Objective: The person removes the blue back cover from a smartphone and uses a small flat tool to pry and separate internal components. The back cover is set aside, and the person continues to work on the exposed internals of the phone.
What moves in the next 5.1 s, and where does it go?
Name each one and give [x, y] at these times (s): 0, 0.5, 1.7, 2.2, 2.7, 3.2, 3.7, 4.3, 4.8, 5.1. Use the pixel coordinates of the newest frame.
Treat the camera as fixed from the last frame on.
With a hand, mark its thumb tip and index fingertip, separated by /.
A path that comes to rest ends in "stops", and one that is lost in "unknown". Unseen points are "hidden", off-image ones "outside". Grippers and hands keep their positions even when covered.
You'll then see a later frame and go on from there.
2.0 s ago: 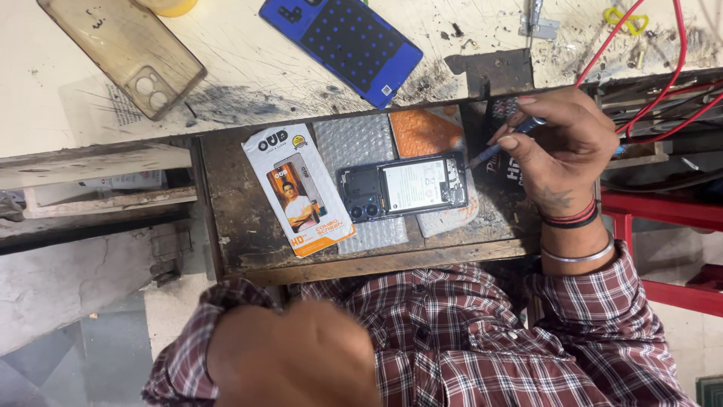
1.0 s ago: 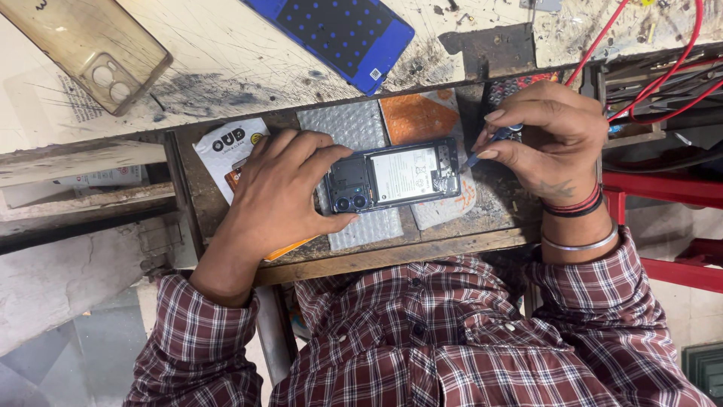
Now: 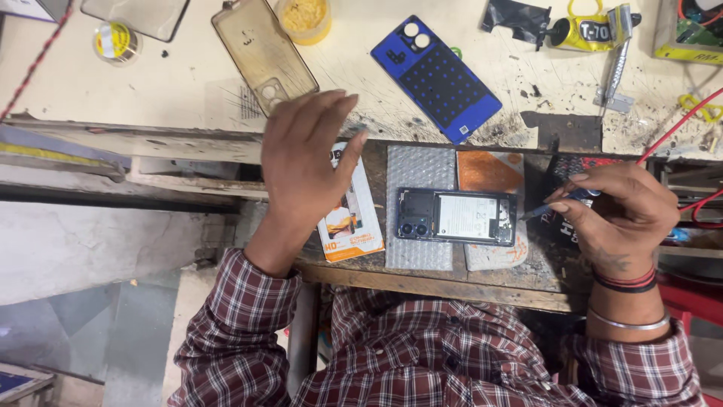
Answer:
blue phone back cover: [436, 79] [431, 73] [406, 80] [372, 87] [252, 55] [259, 45] [263, 45] [277, 66] stops
blue-handled flat pry tool: [556, 203] [549, 201] [548, 196] [549, 192] [548, 190] [551, 191] [551, 190] [560, 198] [562, 221] [561, 222]
left hand: [375, 140]/[363, 103] [446, 156]/[458, 118] [405, 157]/[413, 139] [368, 157]/[371, 148] [276, 118]/[274, 115] [277, 103]/[281, 87] [291, 103]/[289, 79] [431, 225]/[437, 193] [453, 264]/[460, 207] [456, 263]/[462, 208]
right hand: [556, 200]/[575, 181] [543, 197]/[565, 181] [544, 193]/[565, 177] [546, 188]/[568, 173] [545, 186]/[567, 170] [548, 186]/[567, 172] [547, 186]/[567, 170] [553, 198]/[578, 172] [561, 217]/[581, 197] [558, 221]/[575, 200]

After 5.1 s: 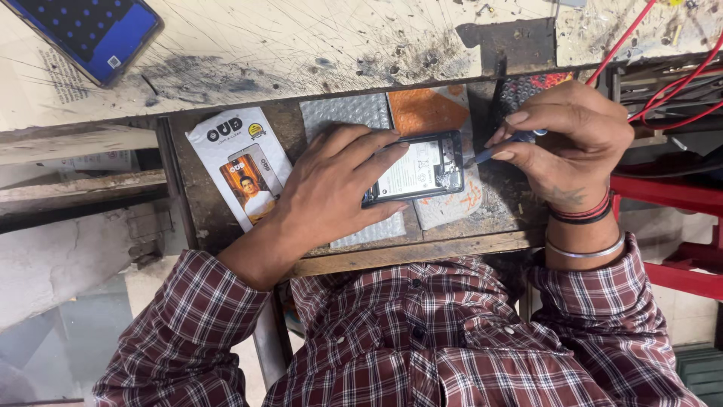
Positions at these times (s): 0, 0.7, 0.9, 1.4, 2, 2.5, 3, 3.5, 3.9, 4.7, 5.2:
opened smartphone: [399, 171] [399, 168] [399, 168] [397, 168] [398, 167] [396, 161] [394, 155] [396, 149] stops
blue-handled flat pry tool: [503, 145] [501, 147] [499, 146] [488, 162] [479, 165] [480, 159] [474, 140] [470, 140] [473, 144] [479, 139] [481, 132]
left hand: [402, 208]/[398, 146] [402, 207]/[400, 147] [401, 206]/[400, 146] [402, 204]/[400, 144] [401, 204]/[399, 145] [398, 197]/[398, 140] [395, 190]/[395, 131] [397, 183]/[397, 124] stops
right hand: [500, 145]/[515, 117] [496, 150]/[514, 122] [496, 145]/[514, 118] [495, 167]/[505, 143] [484, 177]/[487, 164] [488, 162]/[483, 149] [475, 154]/[469, 135] [481, 152]/[472, 137] [485, 151]/[478, 140] [495, 143]/[489, 135] [494, 138]/[482, 124]

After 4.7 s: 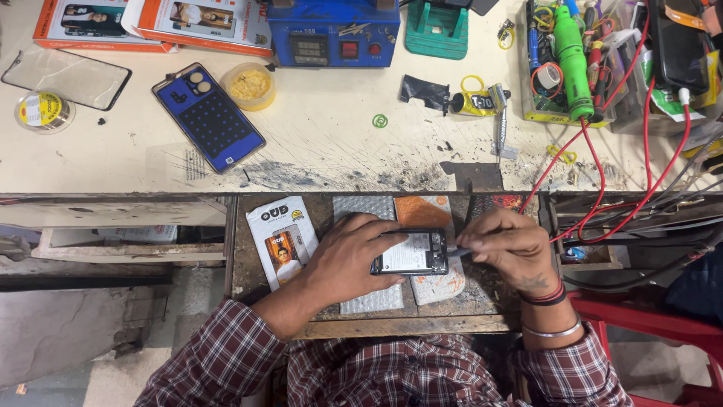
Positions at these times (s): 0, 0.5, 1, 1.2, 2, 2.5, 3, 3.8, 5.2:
blue-handled flat pry tool: [463, 251] [464, 246] [462, 251] [465, 241] [479, 240] [452, 252] [471, 235] [494, 229] [480, 286]
left hand: [400, 282]/[402, 236] [397, 283]/[399, 237] [396, 281]/[398, 234] [395, 281]/[398, 234] [395, 293]/[399, 241] [410, 285]/[408, 269] [338, 207]/[337, 198] [363, 238]/[360, 214] [419, 295]/[421, 246]
right hand: [475, 255]/[470, 249] [474, 252]/[465, 240] [474, 255]/[469, 244] [472, 249]/[465, 235] [488, 241]/[486, 219] [478, 246]/[480, 236] [497, 225]/[506, 220] [505, 225]/[523, 217] [496, 293]/[481, 278]

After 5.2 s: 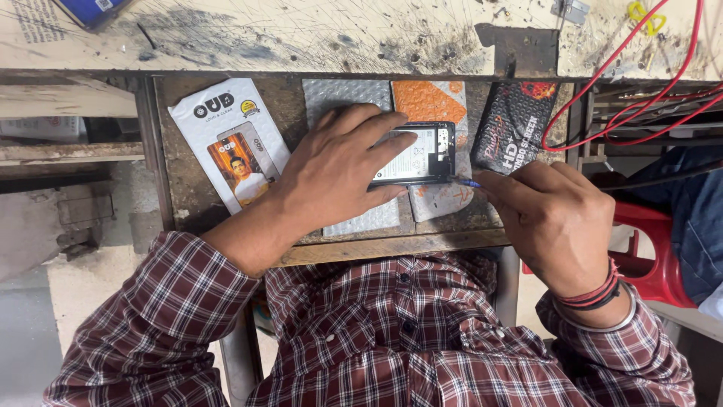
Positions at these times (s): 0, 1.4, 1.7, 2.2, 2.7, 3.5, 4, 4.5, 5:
opened smartphone: [393, 155] [400, 152] [400, 151] [401, 152] [402, 152] [375, 149] [375, 149] [386, 142] [390, 146]
blue-handled flat pry tool: [474, 184] [470, 178] [469, 176] [468, 177] [499, 173] [470, 146] [457, 139] [483, 154] [471, 159]
left hand: [401, 194]/[407, 135] [407, 195]/[419, 135] [409, 195]/[420, 135] [410, 195]/[418, 135] [418, 197]/[424, 147] [343, 84]/[349, 74] unknown
right hand: [491, 192]/[478, 176] [504, 197]/[487, 178] [507, 198]/[490, 184] [508, 196]/[482, 177] [515, 191]/[487, 174] [470, 149]/[476, 140] [460, 142]/[466, 134] [475, 157]/[485, 147] [489, 169]/[485, 154]

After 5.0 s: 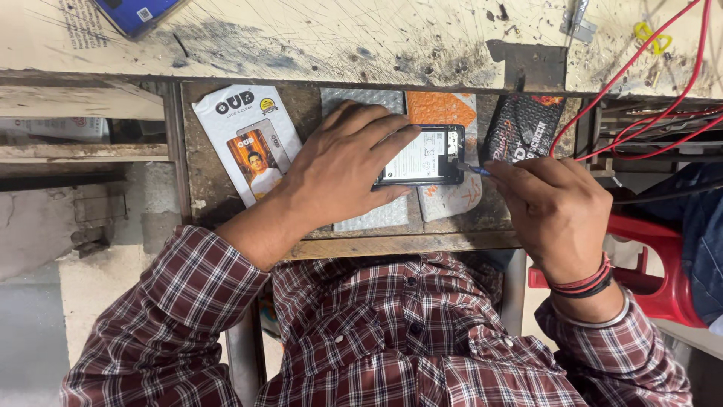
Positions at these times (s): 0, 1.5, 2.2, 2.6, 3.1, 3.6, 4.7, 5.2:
opened smartphone: [401, 156] [401, 156] [405, 156] [403, 156] [396, 157] [392, 156] [389, 149] [387, 152]
blue-handled flat pry tool: [480, 171] hidden hidden [464, 164] [456, 162] [448, 159] [438, 155] [448, 160]
left hand: [406, 193]/[410, 128] [403, 195]/[409, 127] [409, 194]/[409, 134] [405, 195]/[409, 132] [399, 195]/[403, 130] [394, 195]/[400, 129] [387, 187]/[395, 120] [387, 192]/[394, 121]
right hand: [497, 181]/[494, 166] [484, 172]/[499, 172] [498, 169]/[496, 163] [497, 168]/[498, 167] [490, 172]/[486, 169] [483, 178]/[481, 173] [464, 176]/[465, 167] [474, 181]/[466, 169]

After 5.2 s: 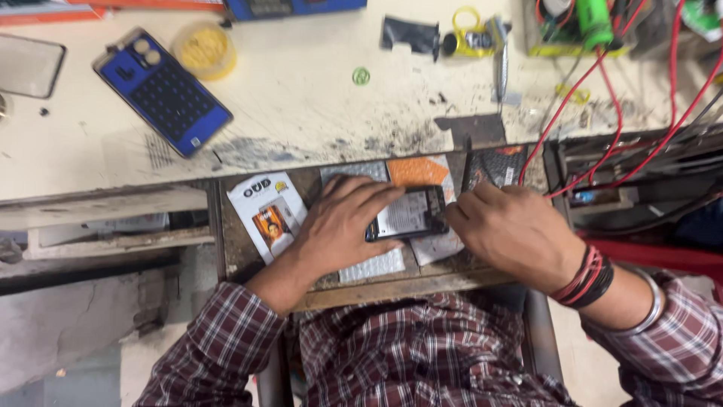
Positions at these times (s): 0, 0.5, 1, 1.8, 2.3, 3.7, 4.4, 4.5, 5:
opened smartphone: [394, 215] [397, 216] [394, 216] [389, 213] [389, 213] [403, 228] stops
blue-handled flat pry tool: [445, 215] [454, 219] [451, 212] [458, 204] [491, 205] hidden hidden hidden hidden
left hand: [400, 250]/[397, 188] [406, 241]/[405, 208] [392, 214]/[390, 205] [163, 110]/[159, 89] [368, 218]/[364, 191] [388, 260]/[402, 192] stops
right hand: [472, 231]/[463, 221] [472, 226]/[457, 212] [455, 217]/[454, 205] [461, 206]/[465, 203] [488, 204]/[491, 200] [469, 216]/[426, 217] [464, 218]/[414, 216] stops

